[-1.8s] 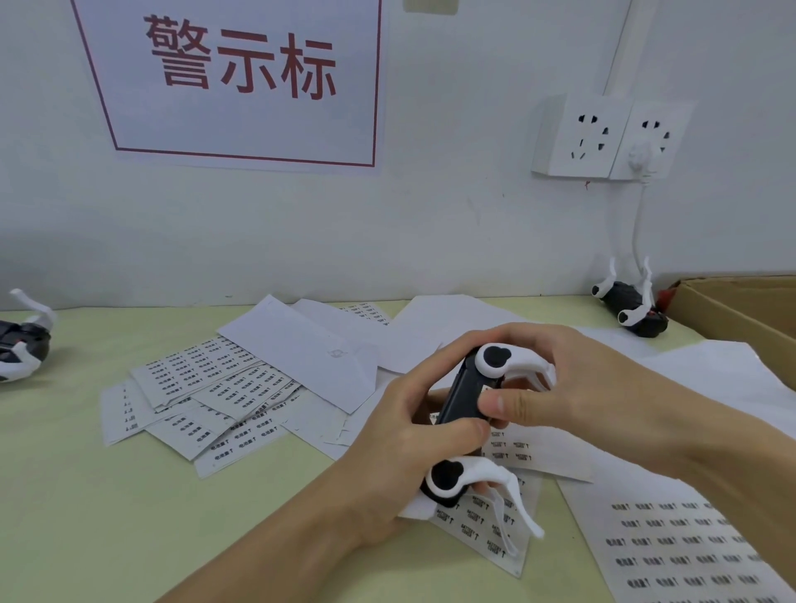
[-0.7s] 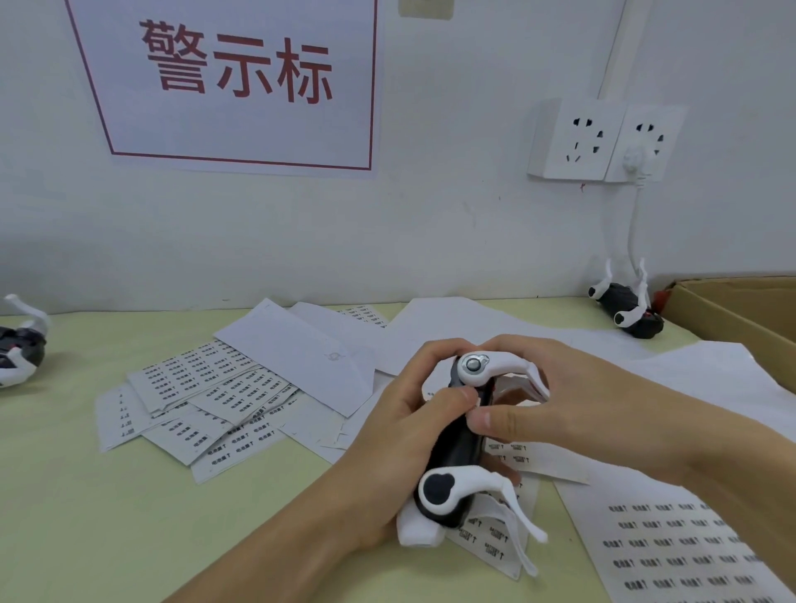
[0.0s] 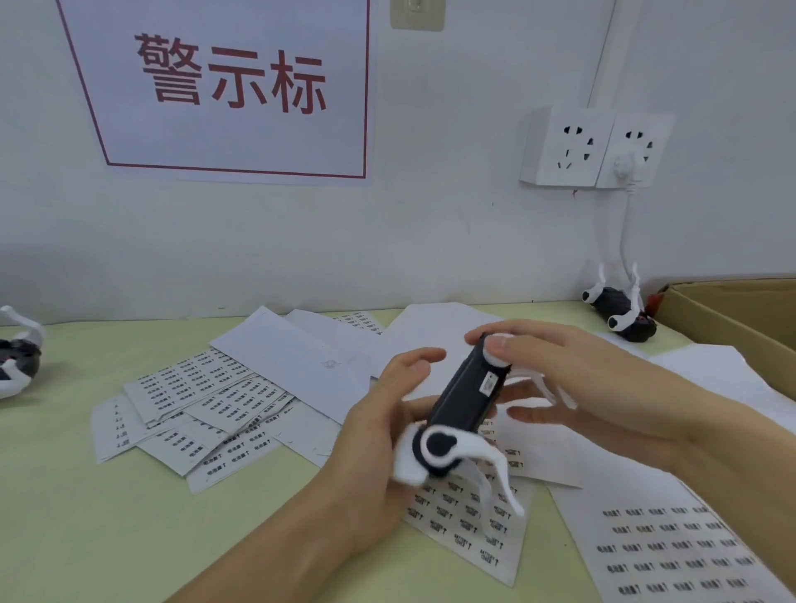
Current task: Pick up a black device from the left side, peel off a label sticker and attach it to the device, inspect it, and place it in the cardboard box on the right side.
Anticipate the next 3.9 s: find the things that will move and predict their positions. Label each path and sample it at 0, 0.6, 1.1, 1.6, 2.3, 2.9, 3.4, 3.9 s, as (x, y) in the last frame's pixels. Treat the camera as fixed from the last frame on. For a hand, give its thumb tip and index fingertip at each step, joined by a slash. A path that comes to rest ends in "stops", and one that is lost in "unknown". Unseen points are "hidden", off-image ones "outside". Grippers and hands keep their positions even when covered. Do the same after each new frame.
black and white robot dog toy: (463, 404) (455, 346) (475, 349) (477, 354) (440, 354) (447, 342) (463, 339) (496, 339)
left hand: (447, 379)/(457, 358) (419, 348)/(423, 334) (449, 367)/(428, 335) (437, 378)/(423, 313) (411, 370)/(380, 310) (423, 356)/(379, 301) (450, 355)/(393, 304) (440, 376)/(429, 320)
right hand: (474, 351)/(460, 350) (509, 336)/(488, 316) (535, 327)/(491, 355) (536, 333)/(498, 373) (474, 384)/(484, 344) (489, 369)/(495, 315) (532, 336)/(508, 320) (563, 337)/(523, 321)

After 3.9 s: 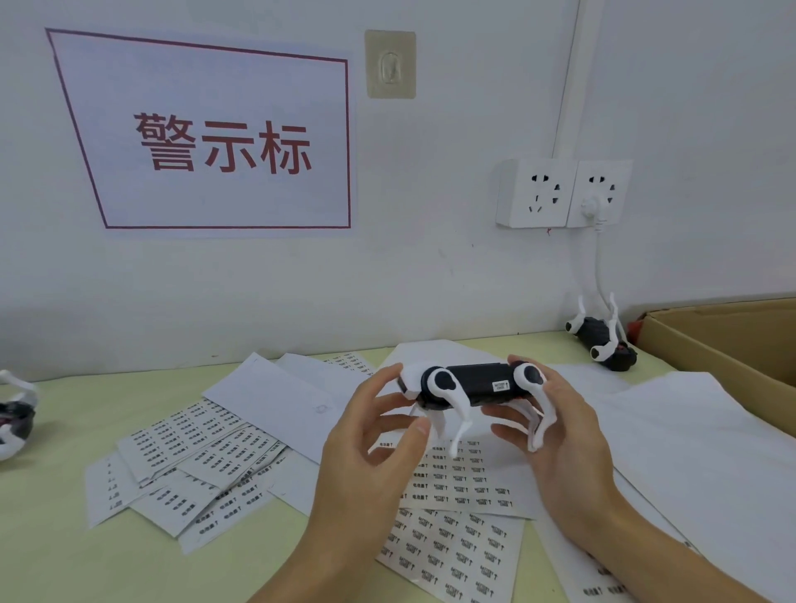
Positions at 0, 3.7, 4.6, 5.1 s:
black and white robot dog toy: (11, 423) (11, 423) (7, 421) (95, 356)

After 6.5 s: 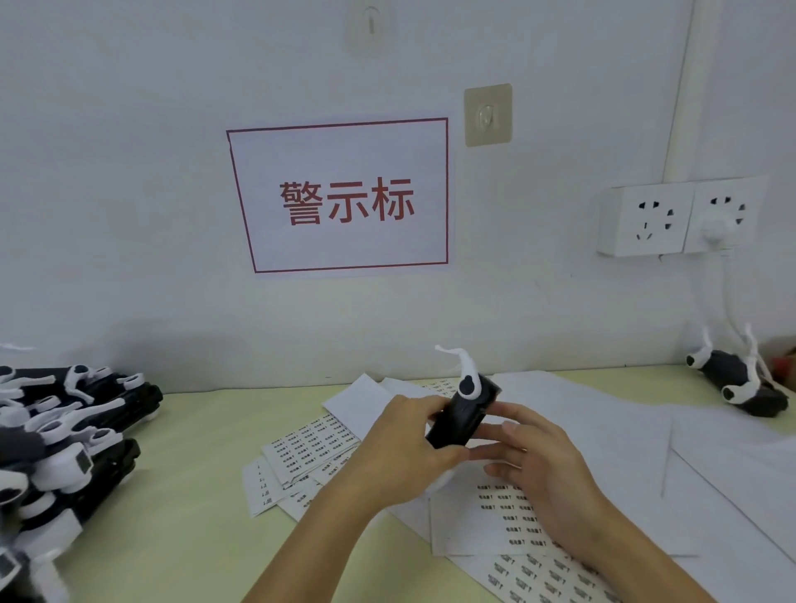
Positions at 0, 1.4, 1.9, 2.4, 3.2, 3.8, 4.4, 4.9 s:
black and white robot dog toy: (458, 419) (376, 415) (343, 433) (326, 440) stops
white sheet of label stickers: (504, 516) (504, 516) (504, 516) (533, 513) (570, 510) (610, 518) (626, 515) (631, 507)
left hand: (471, 443)/(470, 407) (387, 433)/(375, 410) (346, 452)/(366, 380) (541, 481)/(521, 415) (566, 506)/(538, 461) (572, 499)/(577, 460) (633, 532)/(613, 495) (646, 515)/(628, 503)
right hand: (491, 428)/(474, 410) (501, 427)/(480, 417) (499, 427)/(478, 420) (520, 432)/(514, 417) (600, 468)/(626, 458) (598, 516)/(627, 481) (633, 529)/(647, 468) (638, 522)/(644, 462)

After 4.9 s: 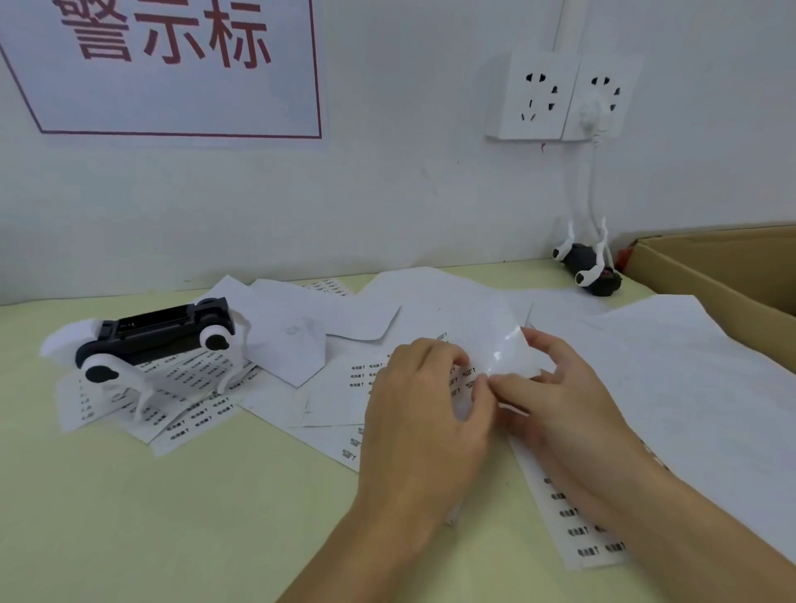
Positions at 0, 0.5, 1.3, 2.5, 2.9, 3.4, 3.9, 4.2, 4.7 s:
white sheet of label stickers: (473, 367) (475, 367) (461, 339) (451, 345) (452, 345) (466, 372) stops
left hand: (489, 374)/(477, 367) (495, 386)/(488, 359) (477, 376)/(476, 368) (462, 374)/(466, 385) (458, 368)/(467, 381) (429, 354)/(444, 363) (435, 352)/(449, 363) (451, 355)/(490, 347) (415, 379)/(457, 376)
right hand: (485, 384)/(498, 333) (488, 385)/(493, 342) (479, 375)/(516, 327) (467, 379)/(508, 334) (474, 377)/(509, 330) (514, 354)/(538, 301) (446, 401)/(408, 341) (469, 389)/(439, 341) (473, 373)/(469, 360)

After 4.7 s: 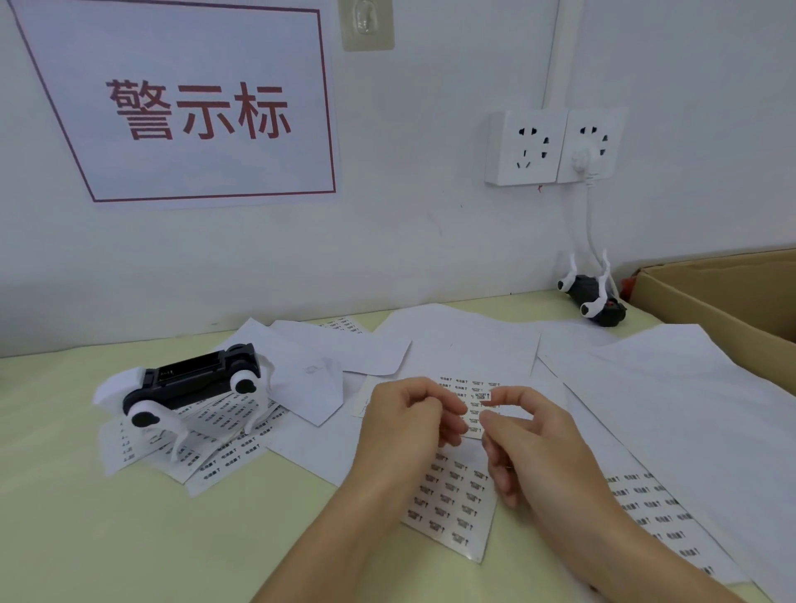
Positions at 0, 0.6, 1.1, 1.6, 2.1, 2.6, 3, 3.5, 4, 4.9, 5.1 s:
black and white robot dog toy: (190, 383) (218, 369) (260, 337) (417, 395) (436, 407) (423, 405) stops
small white label sticker: (481, 397) (476, 396) (470, 399) (495, 382) (483, 385) (450, 373) (444, 383) (443, 380) hidden hidden (452, 360)
left hand: (427, 416)/(466, 413) (211, 397)/(223, 354) (293, 312)/(275, 311) (449, 395)/(426, 339) (465, 409)/(461, 339) (456, 410)/(451, 341) (458, 407)/(453, 343) (453, 391)/(452, 342) (452, 391)/(449, 340) (443, 396)/(449, 344) (444, 398)/(451, 344)
right hand: (481, 410)/(477, 397) (477, 416)/(469, 399) (470, 416)/(464, 405) (496, 385)/(489, 394) (486, 391)/(486, 401) (443, 367)/(448, 378) (435, 377)/(444, 390) (440, 375)/(447, 390) (438, 373)/(443, 387) (445, 360)/(447, 370) (448, 357)/(454, 367)

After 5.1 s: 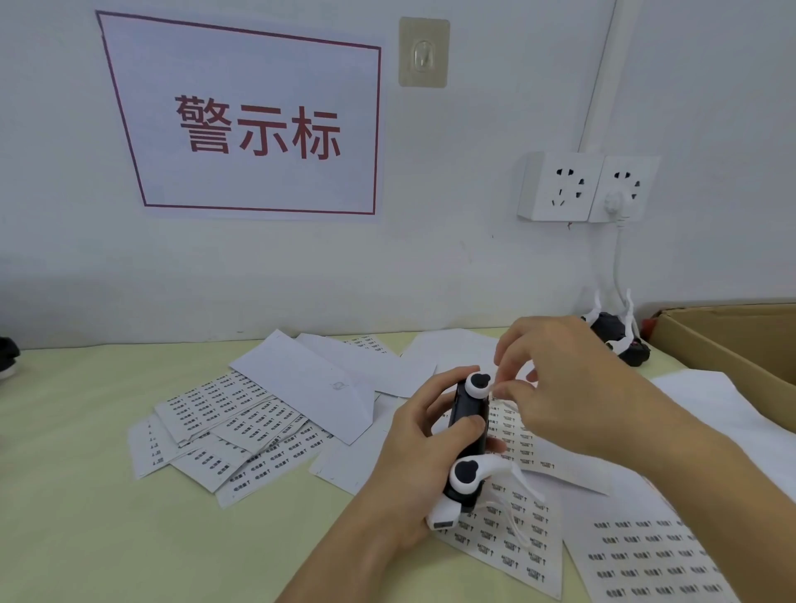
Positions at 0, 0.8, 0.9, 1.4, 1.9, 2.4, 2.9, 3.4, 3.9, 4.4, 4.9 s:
small white label sticker: (491, 389) hidden hidden hidden hidden hidden (476, 407) (474, 406) stops
left hand: (485, 428)/(491, 374) (490, 415)/(489, 372) (492, 413)/(488, 371) (492, 417)/(487, 372) (486, 412)/(487, 373) (487, 413)/(487, 373) (478, 419)/(484, 370) (484, 419)/(489, 372) (474, 419)/(490, 371) (476, 419)/(482, 366) (481, 411)/(486, 371)
right hand: (487, 386)/(494, 397) (476, 402)/(483, 418) (475, 401)/(482, 419) (473, 397)/(476, 410) (474, 392)/(483, 393) (481, 389)/(488, 387) (475, 393)/(486, 353) (475, 412)/(460, 382) (466, 410)/(453, 380) (469, 422)/(451, 386) (469, 409)/(461, 379)

